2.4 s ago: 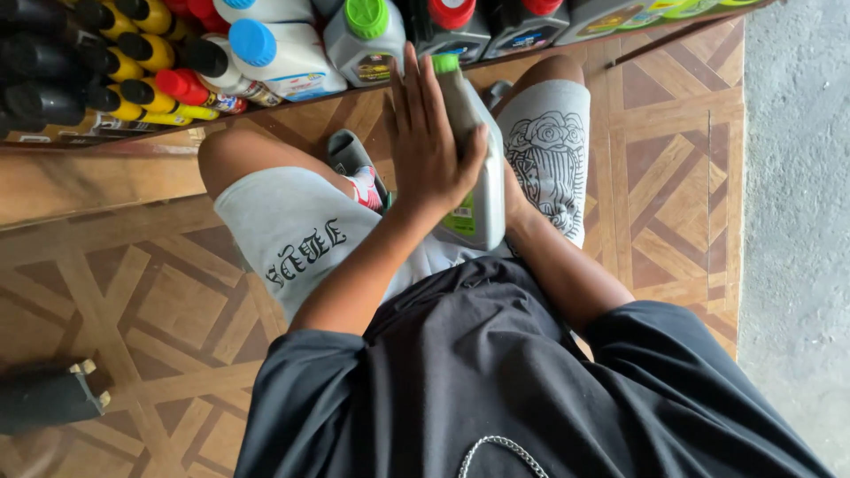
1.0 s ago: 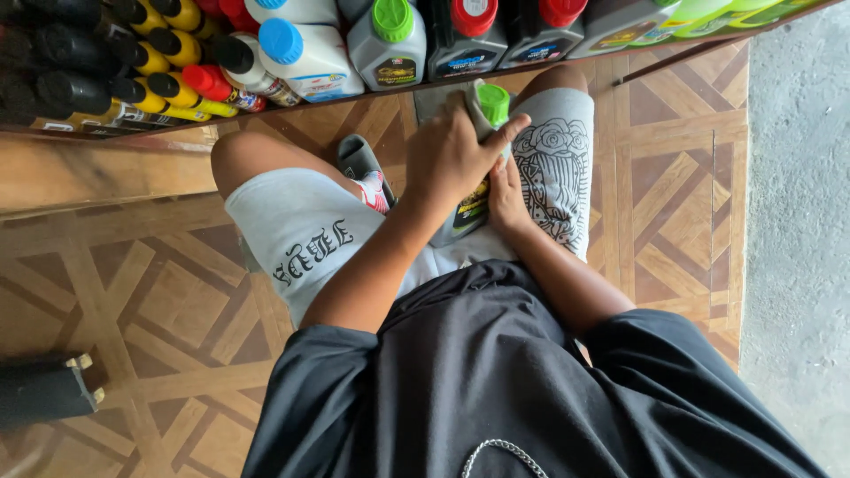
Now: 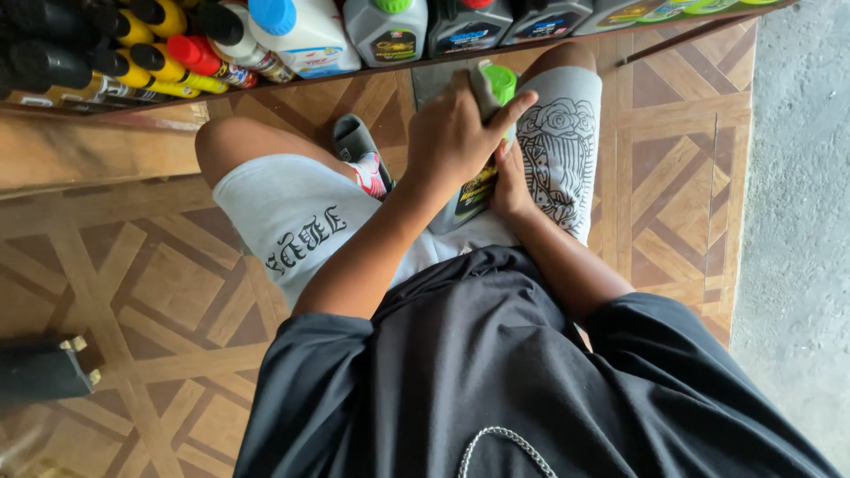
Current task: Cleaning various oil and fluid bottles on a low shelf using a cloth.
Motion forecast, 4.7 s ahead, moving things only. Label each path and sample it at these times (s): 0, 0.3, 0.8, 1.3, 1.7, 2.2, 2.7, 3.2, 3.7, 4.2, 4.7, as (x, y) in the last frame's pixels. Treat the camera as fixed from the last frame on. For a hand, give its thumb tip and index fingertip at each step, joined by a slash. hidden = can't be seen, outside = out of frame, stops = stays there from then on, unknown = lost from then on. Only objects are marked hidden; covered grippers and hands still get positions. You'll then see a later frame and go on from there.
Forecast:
grey oil bottle with green cap: (474, 159) (508, 116) (492, 127) (467, 146) (495, 127) (483, 141) (498, 123) (470, 149) (470, 137) (461, 115) (375, 73)
grey-beige cloth: (478, 90) (459, 153) (430, 156) (408, 122) (447, 152) (424, 92) (453, 177) (419, 179) (423, 159) (375, 173) (364, 150)
left hand: (533, 101)/(472, 89) (505, 163)/(458, 137) (460, 159)/(453, 127) (490, 137)/(439, 76) (525, 203)/(507, 135) (513, 128)/(504, 65) (479, 205)/(444, 121) (437, 186)/(448, 154) (454, 167)/(433, 122) (370, 119)/(415, 125) (326, 92)/(382, 97)
right hand: (500, 146)/(485, 114) (549, 118)/(506, 101) (543, 120)/(495, 105) (492, 138)/(451, 130) (542, 125)/(491, 116) (516, 120)/(467, 114) (549, 113)/(486, 97) (502, 137)/(483, 118) (483, 142)/(485, 115) (485, 159)/(533, 63) (441, 107)/outside

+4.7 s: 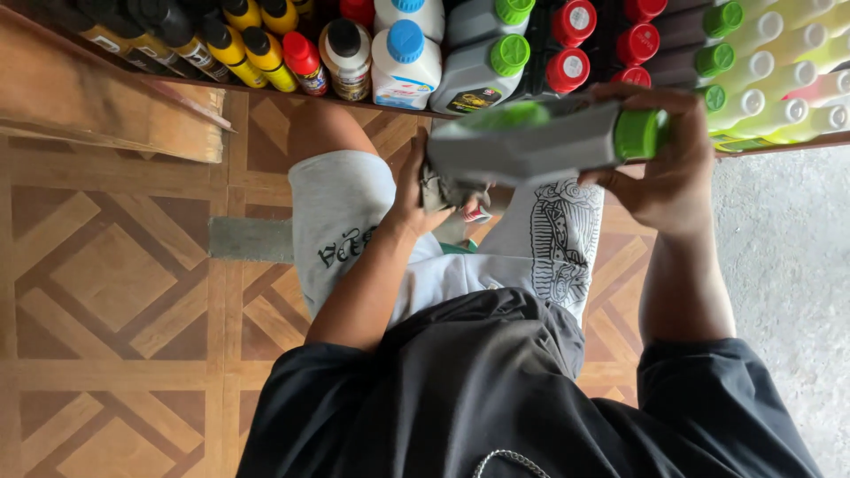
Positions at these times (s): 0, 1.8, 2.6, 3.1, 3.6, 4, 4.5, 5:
grey oil bottle with green cap: (538, 141) hidden outside outside hidden hidden hidden hidden
grey oil bottle with green cap: hidden hidden hidden hidden hidden (491, 206) (476, 193) (419, 184)
grey-beige cloth: (445, 190) (445, 149) (444, 163) (453, 148) (455, 158) (450, 166) (444, 177) (451, 158)
left hand: (428, 132)/(477, 150) (438, 130)/(453, 117) (445, 149)/(459, 144) (444, 133)/(455, 134) (433, 136)/(469, 128) (483, 190)/(537, 225) (446, 158)/(470, 160) (380, 154)/(424, 136)
right hand: (576, 181)/(636, 105) (538, 63)/(557, 47) outside unknown

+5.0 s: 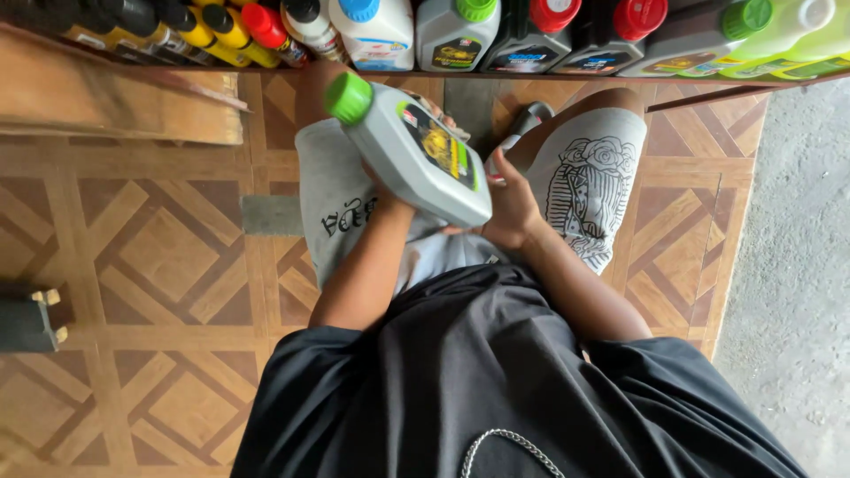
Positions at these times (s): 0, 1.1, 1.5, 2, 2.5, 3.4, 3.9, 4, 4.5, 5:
grey oil bottle with green cap: (414, 153) (484, 210) (514, 231) (507, 227) (495, 213) (492, 197) (491, 157) (490, 159) (489, 174) (492, 187)
grey-beige cloth: (445, 122) (520, 252) (506, 212) (502, 220) (552, 253) (476, 171) (448, 135) (442, 143) (466, 118) (480, 118)
left hand: (369, 125)/(413, 101) (574, 352)/(551, 305) (564, 302)/(534, 259) (529, 261)/(517, 205) (586, 261)/(579, 221) (514, 151)/(490, 125) (491, 155)/(490, 116) (472, 144)/(477, 115) (489, 131)/(480, 94) (514, 144)/(486, 96)
right hand: (501, 149)/(446, 172) (491, 167)/(442, 195) (479, 173)/(465, 194) (480, 173)/(467, 182) (512, 198)/(476, 184) (501, 162)/(473, 173) (536, 150)/(490, 149) (539, 147)/(494, 147) (504, 193)/(481, 170) (504, 200)/(480, 173)

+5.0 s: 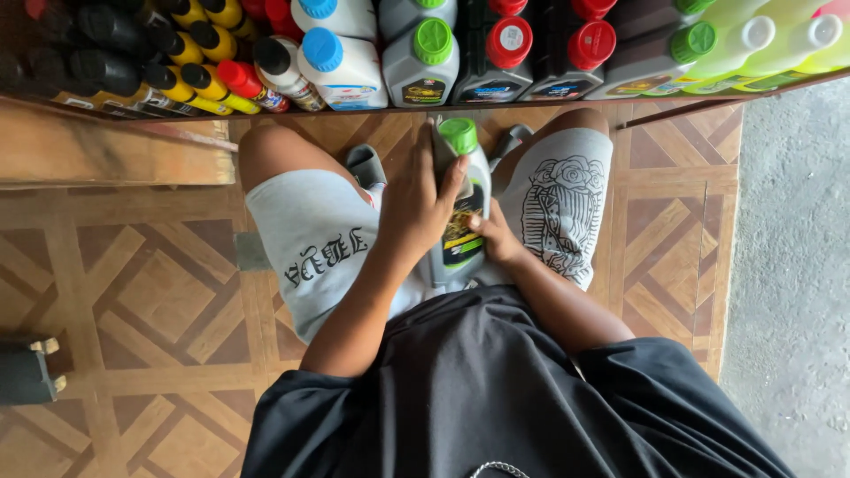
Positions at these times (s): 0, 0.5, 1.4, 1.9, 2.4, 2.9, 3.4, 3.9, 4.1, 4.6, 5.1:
grey oil bottle with green cap: (460, 206) (475, 186) (469, 185) (505, 150) (511, 171) (498, 193) (516, 180) (516, 194) (521, 173) (487, 163) (469, 173)
grey-beige cloth: (436, 143) (450, 171) (464, 149) (456, 197) (463, 208) (447, 135) (461, 222) (479, 147) (464, 189) (440, 225) (441, 181)
left hand: (470, 165)/(440, 122) (491, 186)/(437, 176) (514, 164)/(450, 152) (493, 213)/(444, 167) (492, 227)/(457, 178) (548, 189)/(498, 98) (519, 285)/(536, 232) (553, 198)/(531, 118) (529, 245)/(530, 169) (465, 245)/(459, 186) (484, 178)/(439, 148)
right hand: (474, 217)/(453, 192) (483, 215)/(470, 188) (481, 211)/(466, 182) (543, 170)/(507, 153) (563, 156)/(491, 138) (514, 163)/(489, 146) (537, 160)/(496, 145) (522, 176)/(495, 149) (540, 181)/(511, 153) (521, 170)/(484, 162) (479, 191)/(489, 153)

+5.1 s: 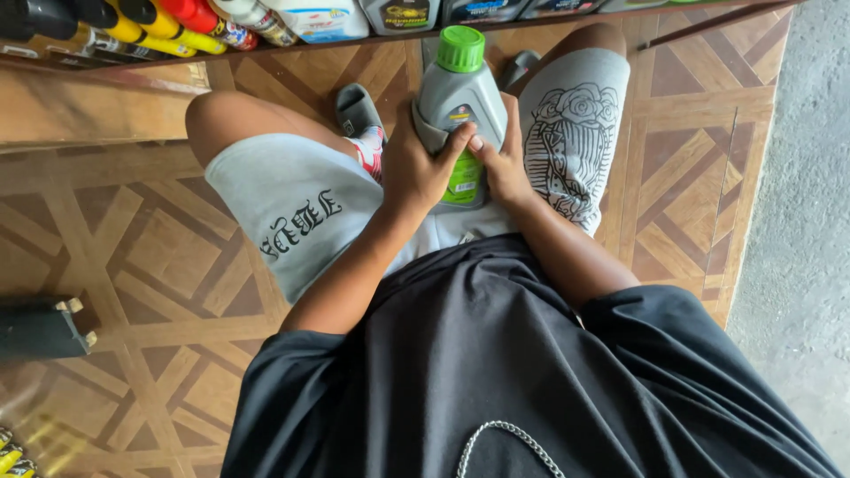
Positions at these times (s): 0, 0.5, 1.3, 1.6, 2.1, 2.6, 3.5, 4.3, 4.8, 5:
grey oil bottle with green cap: (460, 122) (483, 117) (457, 134) (474, 104) (476, 125) (482, 124) (483, 117) (506, 88) (440, 70) outside
grey-beige cloth: (429, 133) (455, 119) (448, 52) (446, 116) (432, 159) (448, 149) (436, 141) (424, 156) (376, 140) (350, 86)
left hand: (474, 126)/(425, 95) (506, 127)/(448, 105) (492, 55)/(442, 48) (491, 122)/(439, 100) (461, 163)/(441, 135) (503, 178)/(473, 109) (492, 186)/(493, 130) (462, 187)/(440, 97) (366, 110)/(417, 99) (317, 77)/(357, 29)
right hand: (471, 142)/(482, 100) (497, 133)/(505, 101) (492, 115)/(473, 102) (522, 102)/(482, 93) (542, 96)/(460, 88) (542, 101)/(474, 91) (542, 107)/(473, 97) (551, 105)/(514, 60) (485, 85)/outside outside

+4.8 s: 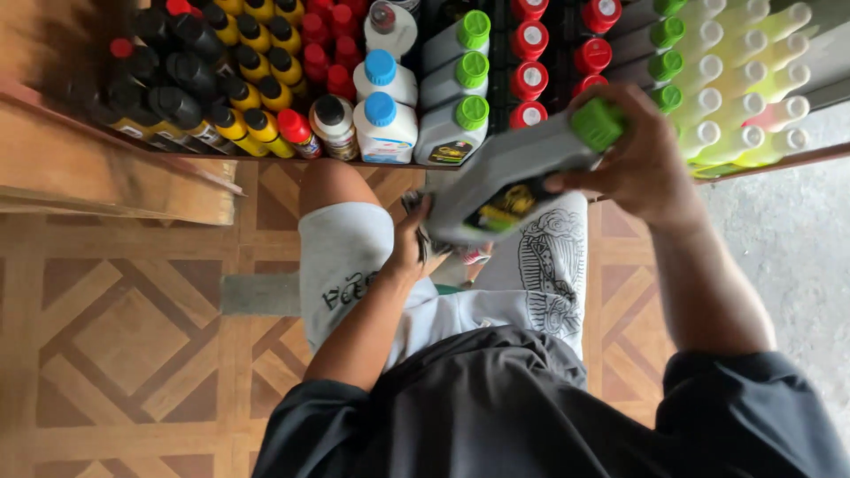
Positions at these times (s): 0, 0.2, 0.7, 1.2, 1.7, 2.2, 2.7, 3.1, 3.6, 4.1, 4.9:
grey oil bottle with green cap: (515, 179) (521, 53) outside outside outside stops
grey oil bottle with green cap: hidden hidden outside outside outside outside outside (459, 263) (451, 253) (453, 241) (450, 236)
grey-beige cloth: (425, 226) (420, 183) (421, 178) (421, 172) (425, 175) (426, 170) (428, 174) hidden hidden hidden (395, 195)
left hand: (423, 201)/(461, 197) (400, 174)/(429, 143) (412, 163)/(428, 147) (417, 162)/(432, 147) (422, 165)/(435, 147) (423, 163)/(438, 146) (427, 163)/(440, 148) (411, 205)/(493, 218) (402, 197)/(466, 204) (398, 190)/(460, 196) (404, 198)/(437, 168)
right hand: (549, 192)/(566, 108) (554, 105)/(616, 33) outside (458, 7)/outside (462, 3)/outside outside outside (453, 207)/(481, 187) (527, 465)/(529, 424) unknown

